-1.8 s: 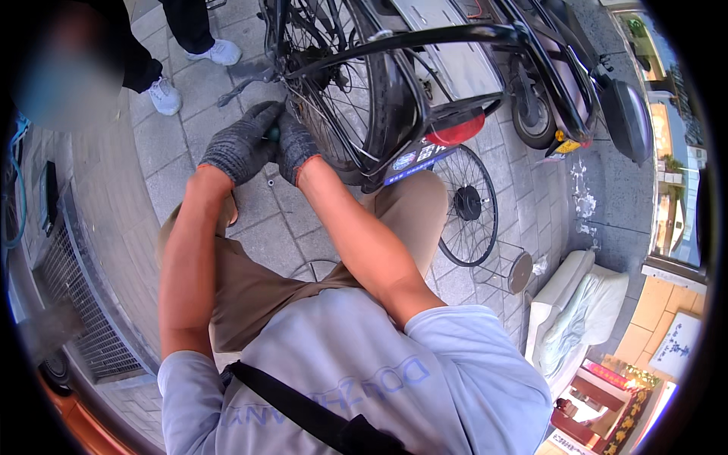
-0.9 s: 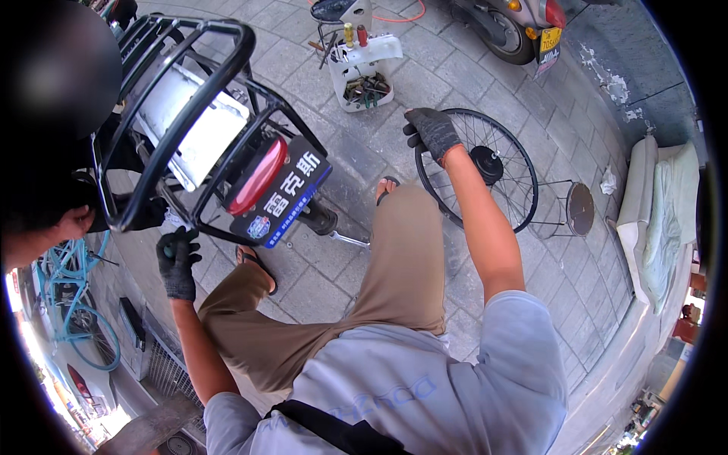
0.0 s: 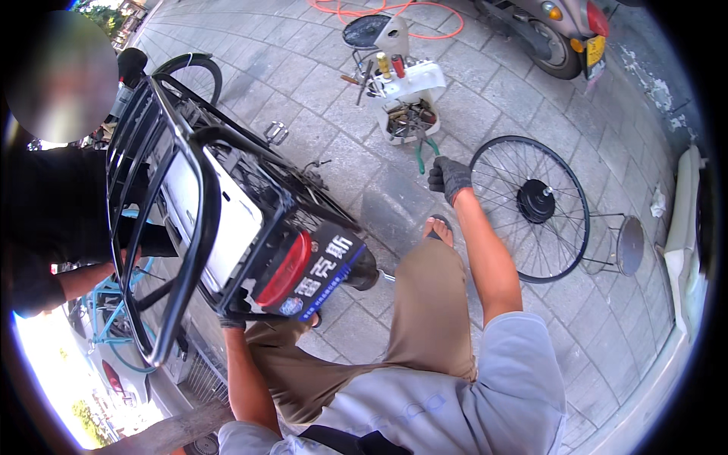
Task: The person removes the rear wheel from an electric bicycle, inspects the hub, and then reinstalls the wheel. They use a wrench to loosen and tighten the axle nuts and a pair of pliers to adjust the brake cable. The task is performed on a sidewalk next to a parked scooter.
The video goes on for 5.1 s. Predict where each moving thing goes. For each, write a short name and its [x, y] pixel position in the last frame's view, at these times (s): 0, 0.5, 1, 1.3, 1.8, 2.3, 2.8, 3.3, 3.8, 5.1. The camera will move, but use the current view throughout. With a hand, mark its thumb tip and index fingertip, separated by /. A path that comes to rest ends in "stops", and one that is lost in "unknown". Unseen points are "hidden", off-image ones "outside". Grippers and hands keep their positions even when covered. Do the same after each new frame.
green-handled pliers: [425, 148] [497, 248] [487, 314] [494, 306] [488, 302] [489, 310] [453, 334] [365, 356] [314, 364] [224, 278]
green-handled screwdriver: hidden hidden hidden hidden outside outside outside outside [206, 348] [226, 232]
black electric bicycle: [227, 199] [225, 158] stops
left hand: [234, 283]/[235, 287] [301, 408]/[294, 389] [423, 446]/[427, 434] [421, 448]/[427, 438] outside outside outside outside/[384, 451] [216, 347]/[200, 337] [233, 235]/[224, 220]
right hand: [439, 158]/[436, 166] [499, 248]/[482, 219] [488, 305]/[475, 282] [492, 297]/[480, 279] [485, 291]/[472, 275] [488, 302]/[475, 286] [462, 319]/[445, 293] [366, 367]/[352, 348] [338, 367]/[327, 345] [260, 303]/[258, 276]

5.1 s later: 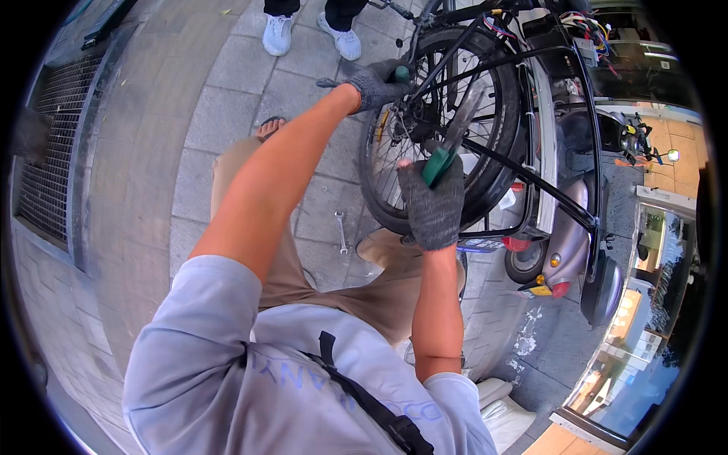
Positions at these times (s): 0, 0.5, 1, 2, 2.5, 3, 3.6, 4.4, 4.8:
green-handled pliers: [450, 142] [430, 37] [430, 88] [372, 181] [346, 227] [346, 137] [390, 117] [361, 121] [346, 142]
green-handled screwdriver: [400, 76] [410, 76] [425, 82] [369, 70] [347, 92] [327, 87] [347, 78] [345, 80] [360, 92]
left hand: [408, 90]/[410, 71] [413, 87]/[418, 68] [425, 96]/[430, 81] [380, 80]/[364, 68] [386, 60]/[376, 56] [360, 49]/[350, 50] [372, 32]/[369, 33] [370, 15]/[369, 24] [372, 29]/[383, 43]
right hand: [401, 171]/[420, 156] [419, 76]/[447, 66] [410, 126]/[439, 121] [356, 211]/[374, 205] [331, 247]/[338, 246] [330, 156]/[333, 161] [358, 133]/[356, 134] [353, 138]/[354, 141] [334, 161]/[336, 162]

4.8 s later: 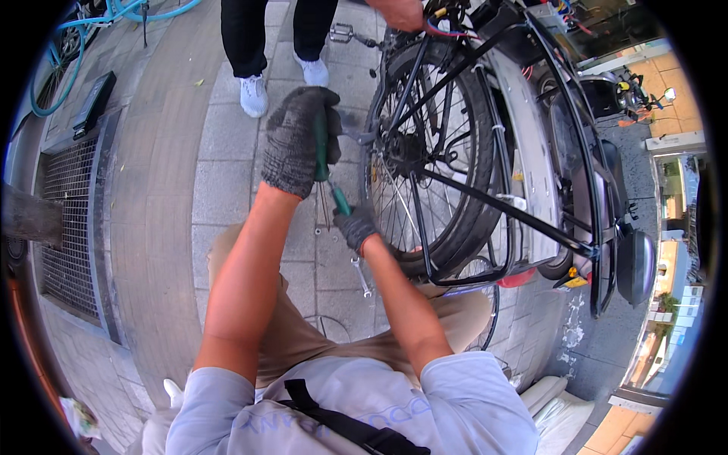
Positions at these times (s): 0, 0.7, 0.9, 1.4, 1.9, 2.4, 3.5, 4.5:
green-handled pliers: [338, 196] [345, 240] [347, 251] [351, 276] [336, 267] [358, 285] stops
green-handled screwdriver: [322, 162] hidden hidden hidden [374, 207] [370, 208] hidden hidden
black electric bicycle: [483, 125] [477, 121] [477, 119] [482, 137] [480, 208] [441, 186] [470, 118] [406, 128]
left hand: [312, 92]/[332, 100] [455, 196]/[453, 174] [460, 193]/[457, 173] [463, 194]/[458, 172] [449, 171]/[441, 168] [412, 144]/[406, 145] [532, 224]/[503, 191] [418, 70]/[407, 91]
right hand: [334, 215]/[336, 214] [345, 238]/[350, 239] [352, 252]/[355, 249] [347, 282]/[353, 284] [344, 286]/[348, 285] [373, 268]/[383, 248] [414, 263]/[418, 250] [346, 287]/[341, 281]

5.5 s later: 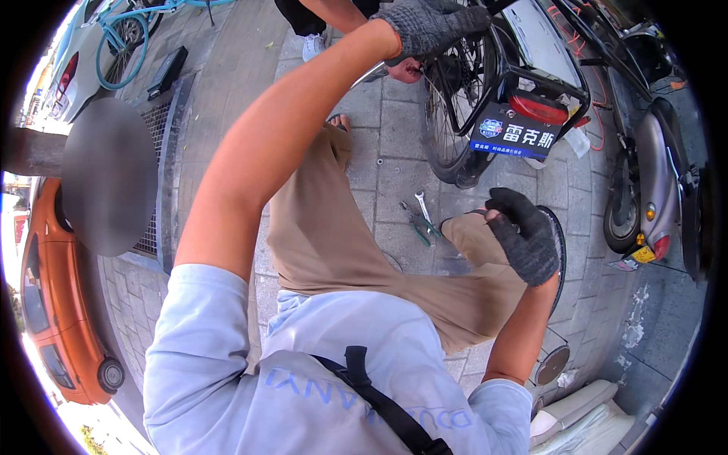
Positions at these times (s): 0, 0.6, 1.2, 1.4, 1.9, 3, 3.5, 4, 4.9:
green-handled screwdriver: [373, 72] [373, 95] [373, 112] [372, 123] [372, 145] [421, 117] [418, 115] stops
black electric bicycle: [506, 63] [478, 35] [470, 21] [462, 9] [463, 7] outside stops
left hand: [496, 20]/[471, 30] [479, 33]/[475, 21] [371, 65]/[367, 55] [390, 93]/[385, 88] [362, 110]/[353, 116] [414, 131]/[417, 116] [413, 127]/[415, 114] [413, 125]/[417, 113] [419, 120]/[421, 111]
right hand: [493, 218]/[497, 195] [558, 5]/outside [602, 37]/outside [605, 35]/outside [591, 24]/outside [604, 57]/[610, 11] unknown

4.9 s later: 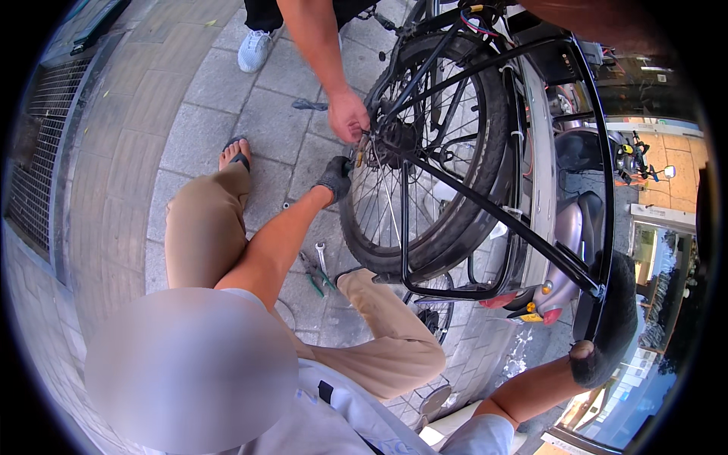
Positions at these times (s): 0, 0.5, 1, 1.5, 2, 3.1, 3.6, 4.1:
green-handled screwdriver: [349, 164] [353, 160] hidden hidden hidden [336, 178] [358, 210] hidden
black electric bicycle: [503, 134] [500, 129] [501, 122] [498, 129] [507, 137] [504, 164] [512, 344] [481, 315]
left hand: [343, 171]/[347, 161] [346, 164]/[352, 156] [344, 143]/[350, 134] [319, 128]/[330, 123] [362, 162]/[366, 163] [347, 176]/[348, 179] [427, 209]/[427, 189] [563, 314]/[566, 291]
right hand: [579, 351]/[617, 258] [580, 344]/[614, 271] [579, 324]/[607, 279] [584, 303]/[603, 272] [582, 308]/[596, 295] [576, 349]/[618, 265] [589, 343]/[603, 286] [564, 303]/[568, 286]

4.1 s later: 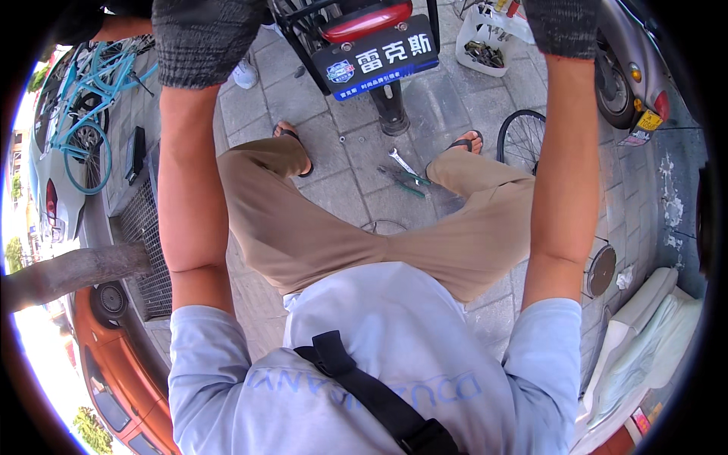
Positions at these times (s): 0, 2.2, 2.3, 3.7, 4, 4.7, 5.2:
green-handled pliers: [402, 181] [352, 95] [350, 94] [340, 66] [344, 62] [345, 95] [340, 61]
black electric bicycle: [358, 23] outside outside outside outside outside outside
right hand: outside [356, 116]/[362, 104] [354, 114]/[359, 102] [340, 93]/[353, 93] [342, 93]/[353, 95] [346, 111]/[350, 114] [344, 87]/[347, 90]

